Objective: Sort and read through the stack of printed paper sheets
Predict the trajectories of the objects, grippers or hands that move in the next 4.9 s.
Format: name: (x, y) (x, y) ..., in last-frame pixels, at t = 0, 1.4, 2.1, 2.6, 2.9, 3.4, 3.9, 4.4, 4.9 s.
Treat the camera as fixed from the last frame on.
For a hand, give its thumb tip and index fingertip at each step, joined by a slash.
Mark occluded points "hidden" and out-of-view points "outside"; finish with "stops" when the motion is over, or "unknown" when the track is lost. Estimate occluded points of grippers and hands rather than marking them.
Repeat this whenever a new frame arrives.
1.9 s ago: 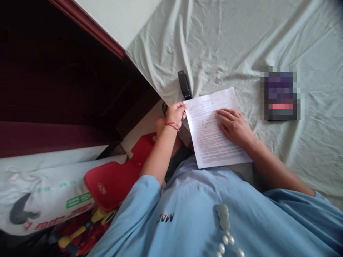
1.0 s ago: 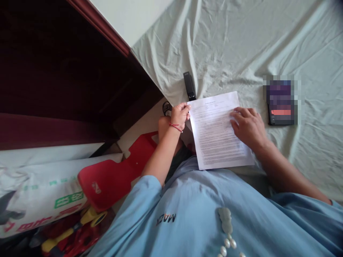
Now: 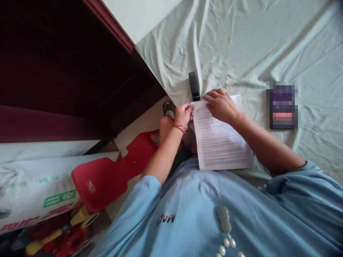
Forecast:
stack of printed white paper sheets: (221, 133) (224, 122) (223, 123) (223, 130) (223, 135) (222, 135) (222, 135) (219, 131) (210, 133)
right hand: (207, 103)/(199, 100) (201, 91)/(205, 94) (205, 98)/(192, 94) (208, 93)/(198, 90) (209, 98)/(209, 103) (211, 101)/(208, 104) (210, 101)/(208, 104) (209, 95)/(203, 99) (240, 101)/(238, 103)

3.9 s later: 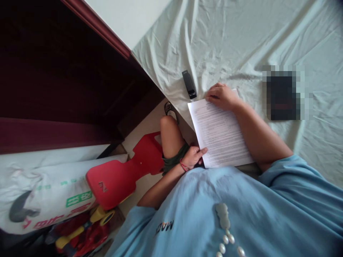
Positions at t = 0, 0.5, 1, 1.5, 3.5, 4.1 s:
stack of printed white paper sheets: (220, 131) (216, 127) (207, 129) (212, 127) (218, 120) (218, 122)
left hand: (210, 149)/(206, 156) (211, 153)/(215, 150) (199, 150)/(203, 146) (201, 147)/(204, 140) (192, 134)/(190, 129) (197, 137)/(194, 140)
right hand: (205, 97)/(205, 100) (203, 92)/(199, 97) (234, 95)/(234, 97) (233, 121)/(232, 127) (236, 115)/(244, 125) (237, 116)/(245, 125)

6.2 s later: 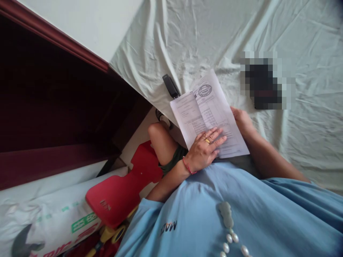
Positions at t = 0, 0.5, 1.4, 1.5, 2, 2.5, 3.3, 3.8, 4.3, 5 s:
left hand: (218, 150)/(227, 138) (216, 149)/(223, 139) (192, 135)/(193, 134) (186, 135)/(184, 135) (192, 138)/(189, 138) (186, 135)/(184, 136) (185, 136)/(182, 132) (182, 135)/(182, 137) (183, 135)/(183, 136) (180, 133)/(185, 131)
right hand: (220, 117)/(226, 120) (222, 114)/(229, 120) (223, 111)/(231, 118) (223, 112)/(231, 118) (222, 113)/(229, 117) (226, 114)/(234, 118) (232, 111)/(238, 113) (225, 115)/(232, 117) (228, 113)/(230, 114) (224, 115)/(232, 118)

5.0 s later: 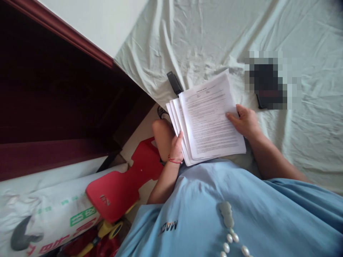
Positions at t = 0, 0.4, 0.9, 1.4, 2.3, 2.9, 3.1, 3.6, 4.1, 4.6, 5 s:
left hand: (183, 130)/(187, 129) (187, 132)/(188, 133) (185, 131)/(187, 132) (186, 132)/(187, 133) (182, 130)/(186, 131) (181, 131)/(181, 134) (182, 131)/(180, 133) (173, 129)/(173, 131) (182, 125)/(179, 125) (182, 132)/(177, 131) (183, 132)/(176, 128)
right hand: (227, 114)/(235, 118) (227, 114)/(232, 113) (227, 115)/(235, 120) (230, 108)/(231, 114) (232, 108)/(231, 113) (229, 109)/(229, 112) (227, 111)/(229, 112) (225, 116)/(230, 118) (228, 114)/(235, 117) (226, 115)/(229, 116) (227, 115)/(229, 113)

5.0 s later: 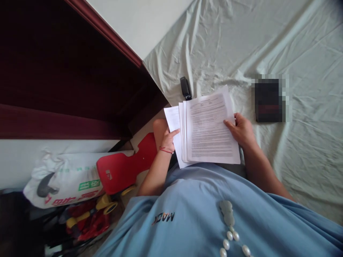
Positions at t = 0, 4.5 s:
left hand: (182, 129)/(177, 125) (193, 132)/(188, 134)
right hand: (224, 121)/(227, 120) (236, 119)/(235, 116)

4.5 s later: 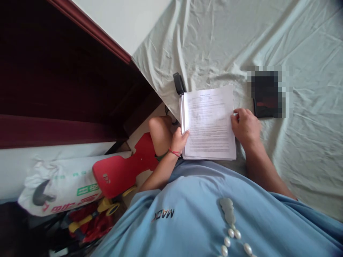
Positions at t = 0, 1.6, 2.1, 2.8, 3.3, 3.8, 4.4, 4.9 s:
stack of printed white paper sheets: (208, 124) (202, 106) (203, 135) (201, 118) (199, 122) (201, 128) (202, 131) (201, 132)
left hand: (190, 131)/(185, 133) (184, 126)/(184, 118) (182, 118)/(185, 111) (183, 118)/(187, 116) (180, 117)/(184, 111) (179, 113)/(186, 114) (183, 109)/(188, 110) (183, 110)/(186, 113)
right hand: (233, 116)/(232, 112) (215, 123)/(215, 116) (207, 115)/(204, 108) (213, 108)/(213, 119) (212, 112)/(212, 117) (212, 91)/(214, 72) (180, 107)/(174, 106) (180, 108)/(177, 110)

